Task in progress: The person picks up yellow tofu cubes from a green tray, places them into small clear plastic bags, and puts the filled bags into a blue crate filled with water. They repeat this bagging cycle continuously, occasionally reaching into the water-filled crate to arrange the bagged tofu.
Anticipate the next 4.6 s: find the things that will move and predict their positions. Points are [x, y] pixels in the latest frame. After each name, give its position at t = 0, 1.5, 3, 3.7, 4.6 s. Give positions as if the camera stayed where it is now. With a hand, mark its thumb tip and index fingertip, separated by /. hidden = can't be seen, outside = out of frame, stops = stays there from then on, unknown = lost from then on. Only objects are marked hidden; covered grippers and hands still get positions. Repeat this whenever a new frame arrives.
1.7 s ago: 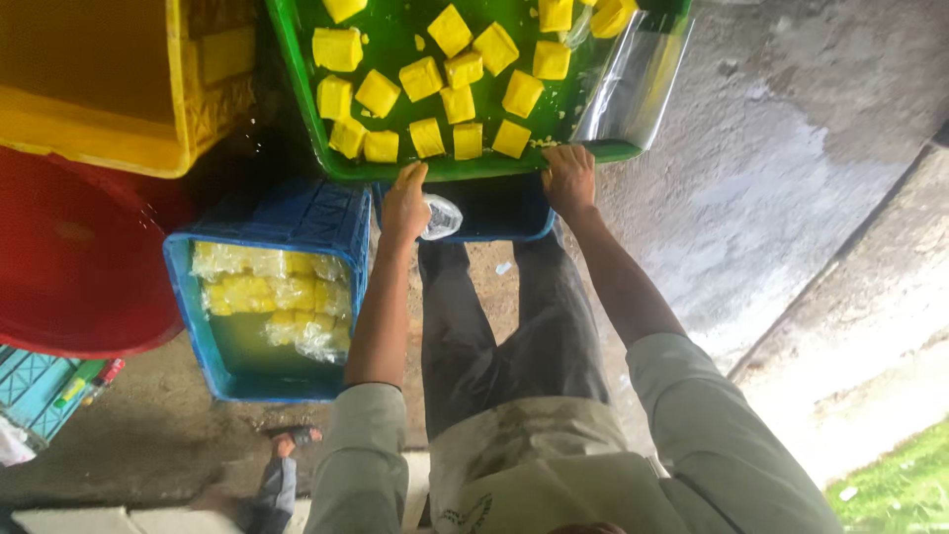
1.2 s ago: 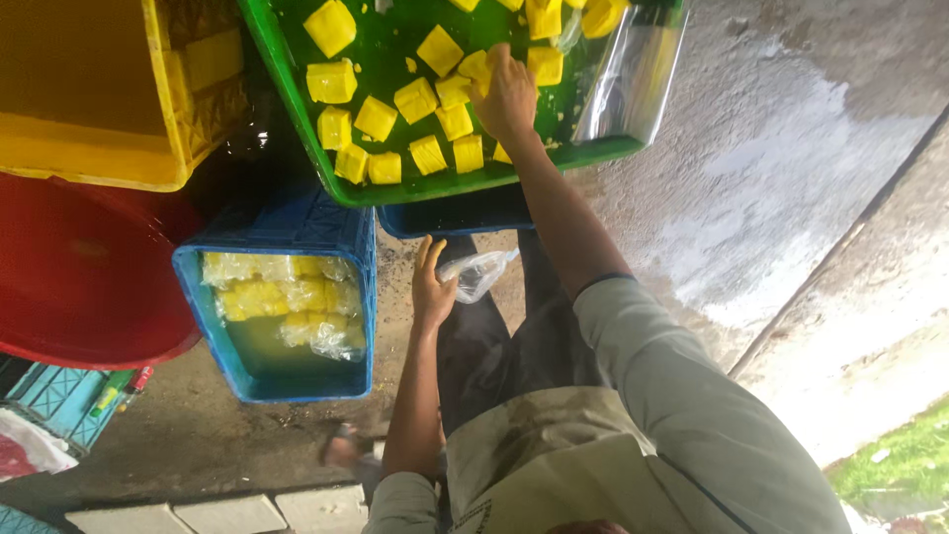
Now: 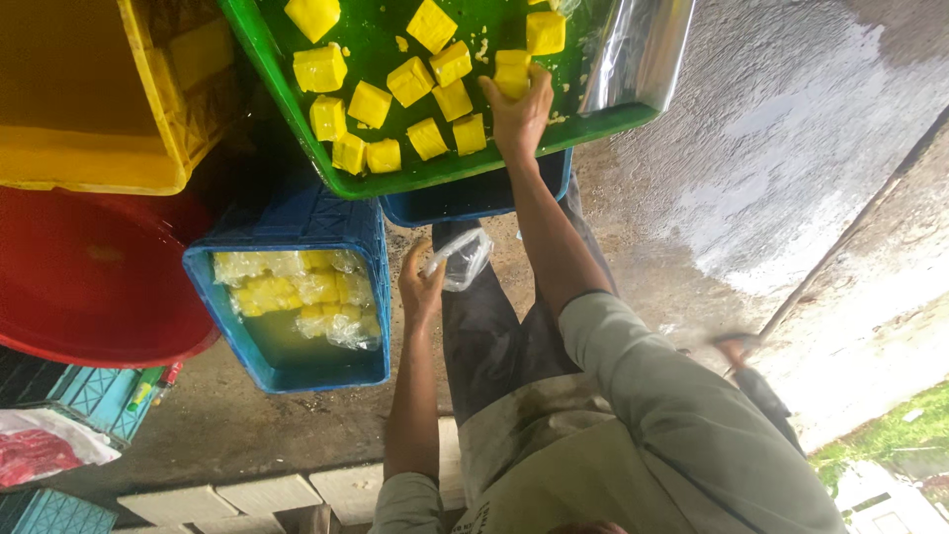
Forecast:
clear plastic bag: [463, 258] [632, 63] [628, 75] [624, 89] [647, 65]
yellow tofu cube: [512, 64] [566, 100] hidden hidden hidden
yellow tofu cube: [510, 85] [562, 109] hidden hidden hidden
yellow tofu cube: [509, 115] [509, 115] [577, 101] hidden hidden
yellow tofu cube: [546, 33] [546, 33] [546, 33] [566, 32] hidden
left hand: [444, 258]/[430, 236] [557, 90]/[551, 70] [562, 86]/[559, 72] [585, 92]/[571, 61] [604, 90]/[605, 62]
right hand: [477, 61]/[537, 36] [552, 104]/[564, 75] [562, 104]/[577, 72] [550, 25]/outside [593, 93]/[599, 84]

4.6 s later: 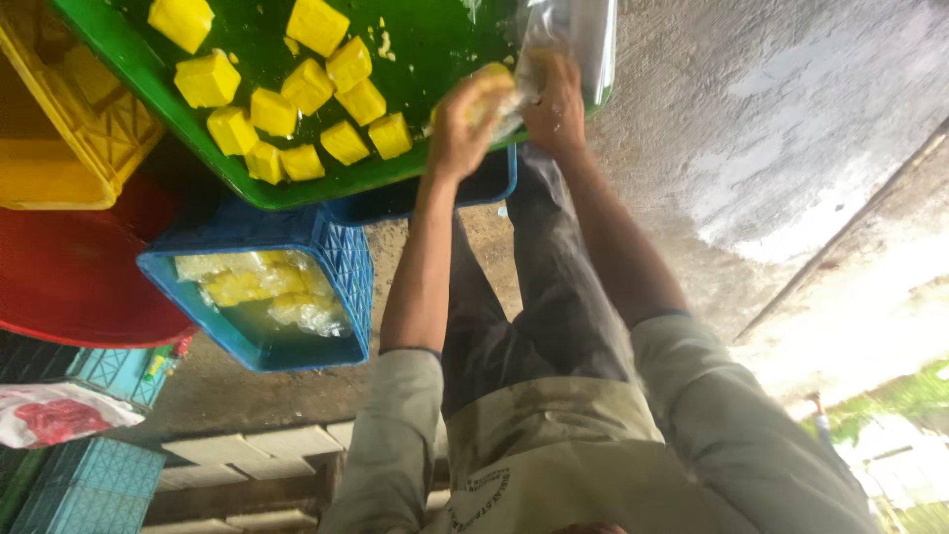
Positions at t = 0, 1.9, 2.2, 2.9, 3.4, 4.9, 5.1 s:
clear plastic bag: [486, 98] [419, 140] stops
yellow tofu cube: [301, 163] [301, 163] [301, 163] [282, 158] [283, 159] [304, 184] [309, 189]
yellow tofu cube: [348, 64] [348, 64] [355, 40] [355, 49] stops
left hand: [513, 87]/[512, 52] [325, 215]/[315, 206] [319, 207]/[310, 197] [279, 143]/[297, 142] [273, 155]/[296, 147] [259, 169]/[289, 138] [274, 173]/[295, 146]
right hand: [517, 80]/[527, 68] [327, 146]/[297, 92] [356, 34]/outside [247, 187]/[208, 145] [250, 192]/[230, 131] [285, 209]/[255, 177] [297, 224]/[268, 174]

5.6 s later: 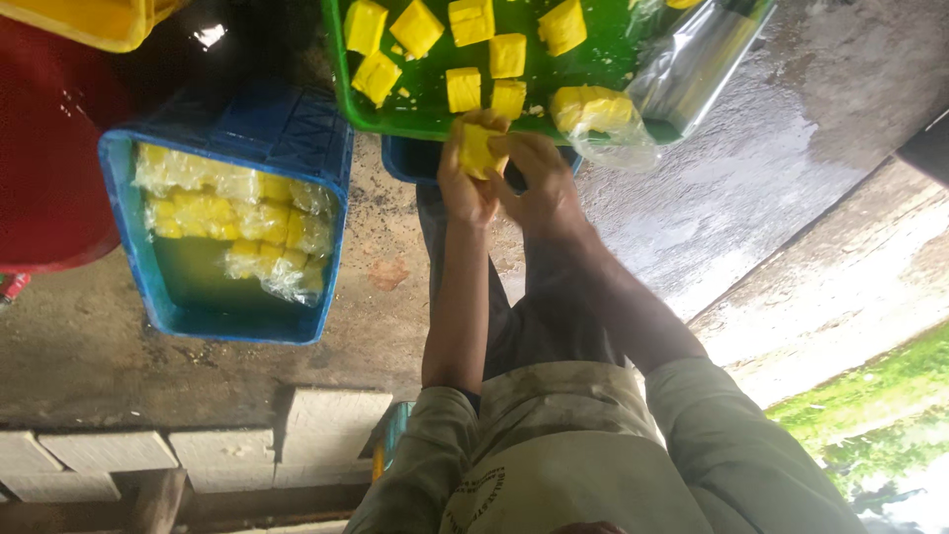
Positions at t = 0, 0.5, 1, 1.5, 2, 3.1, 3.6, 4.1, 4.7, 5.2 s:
yellow tofu cube: [479, 150] [479, 145] [551, 148] [566, 148] hidden [577, 189] [553, 193] [572, 221] [627, 194] [587, 150]
yellow tofu cube: [562, 27] [563, 80] [564, 133] [584, 131] [665, 143] [607, 190] [581, 186] [584, 221] [636, 178] [591, 148]
left hand: [453, 127]/[474, 112] [446, 119]/[482, 107] [528, 97]/[575, 87] [549, 101]/[599, 58] [644, 76]/[658, 21] [570, 132]/[618, 135] [537, 141]/[584, 149] [562, 192]/[567, 167] [582, 125]/[591, 113] [584, 133]/[588, 116]

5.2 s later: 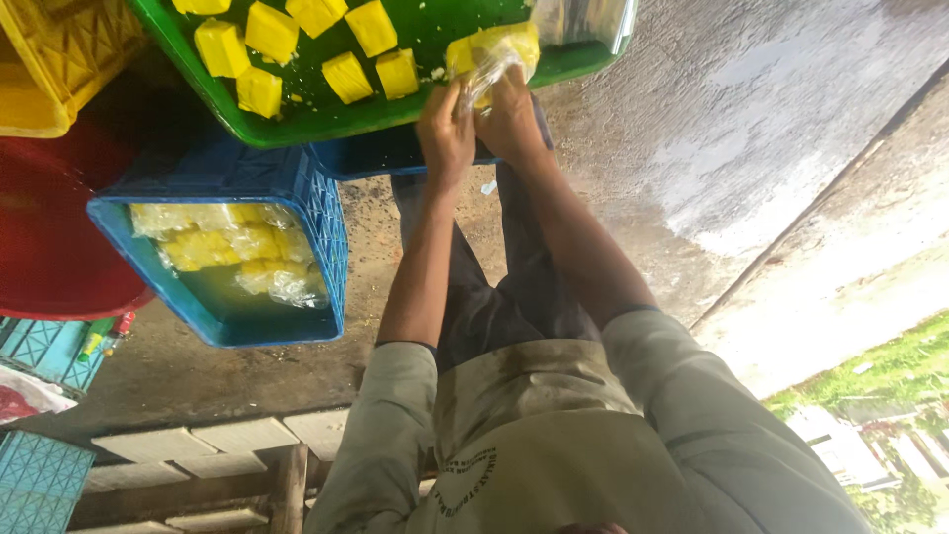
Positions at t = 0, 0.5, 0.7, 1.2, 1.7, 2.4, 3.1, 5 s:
clear plastic bag: [492, 62] [508, 58] [514, 51] [529, 41] [537, 49] [547, 41] [550, 35] [520, 41]
yellow tofu cube: hidden hidden hidden hidden [576, 21] [512, 72] hidden hidden
left hand: [475, 76]/[473, 54] [489, 83]/[494, 43] [484, 80]/[498, 43] [510, 69]/[484, 22] [516, 56]/[510, 22] [501, 49]/[516, 28] [522, 71]/[506, 39] [492, 87]/[482, 25]
right hand: [463, 89]/[477, 35] [477, 100]/[497, 64] [482, 101]/[498, 65] unknown

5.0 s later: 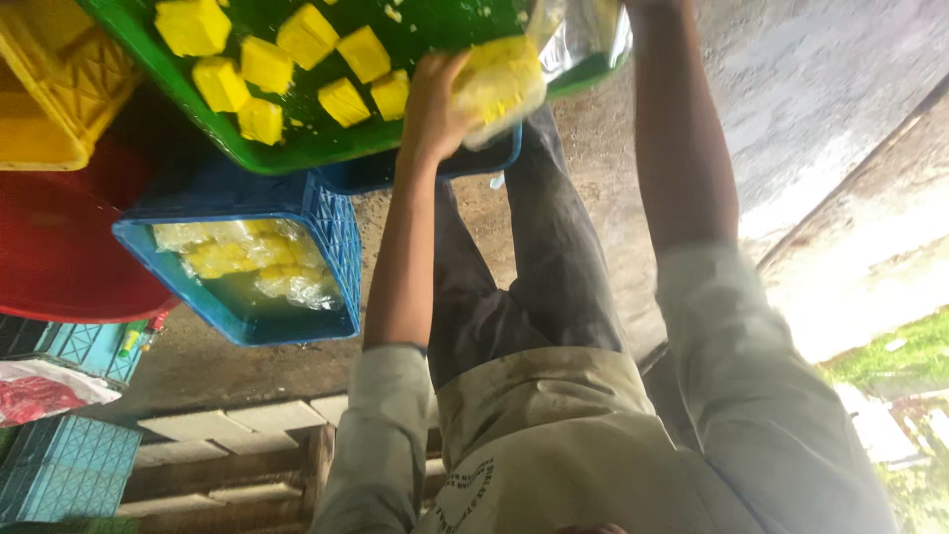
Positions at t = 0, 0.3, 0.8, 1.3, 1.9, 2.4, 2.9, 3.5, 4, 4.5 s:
clear plastic bag: [498, 89] [494, 83] [496, 85] [499, 90] [514, 88] [524, 113] [511, 171] [377, 280] [230, 308] [238, 263]
left hand: [486, 103]/[473, 43] [465, 98]/[470, 82] [515, 89]/[479, 42] [502, 103]/[470, 59] [524, 100]/[515, 51] [523, 131]/[528, 58] [462, 140]/[496, 90] [361, 312]/[377, 270] [243, 341]/[226, 339] [256, 273]/[269, 269]
right hand: [571, 15]/outside [493, 128]/[499, 92] [517, 27]/[517, 11] unknown

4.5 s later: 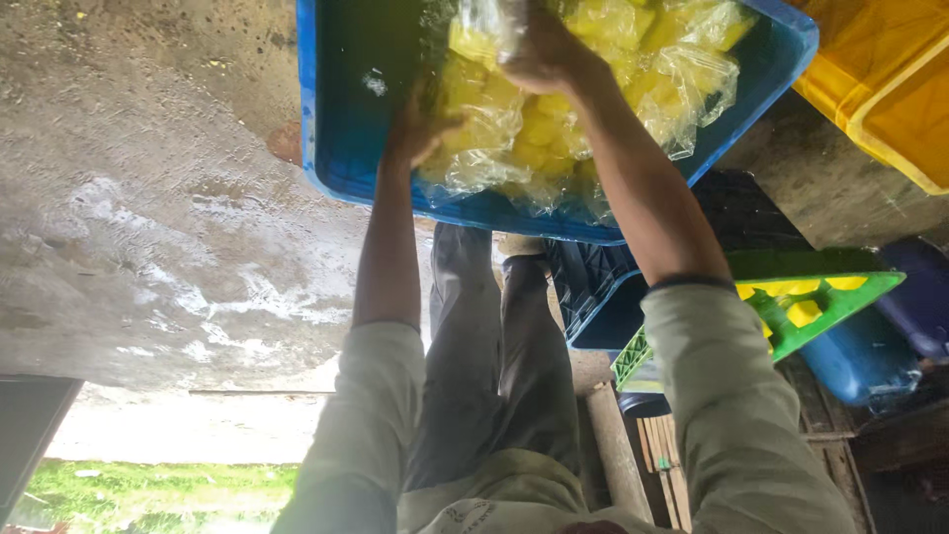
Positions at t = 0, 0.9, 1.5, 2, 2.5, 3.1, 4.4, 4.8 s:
clear plastic bag: hidden hidden hidden [628, 390] [636, 387] [642, 400] [601, 337] [577, 309]
stack of clear plastic bags: [634, 388] [634, 388] [645, 401] [667, 416] [700, 430] stops
left hand: [489, 104]/[428, 46] [453, 152]/[444, 116] [606, 358]/[602, 341] [644, 412]/[649, 399] [641, 397]/[656, 353] [629, 421]/[645, 400] [612, 313]/[627, 304] [582, 300]/[591, 286]
right hand: [519, 73]/[512, 49] [550, 218]/[586, 195] [662, 375]/[660, 372] [615, 400]/[605, 403] [626, 404]/[627, 401] [639, 391]/[644, 388] [599, 344]/[621, 339] [656, 340]/[663, 355]

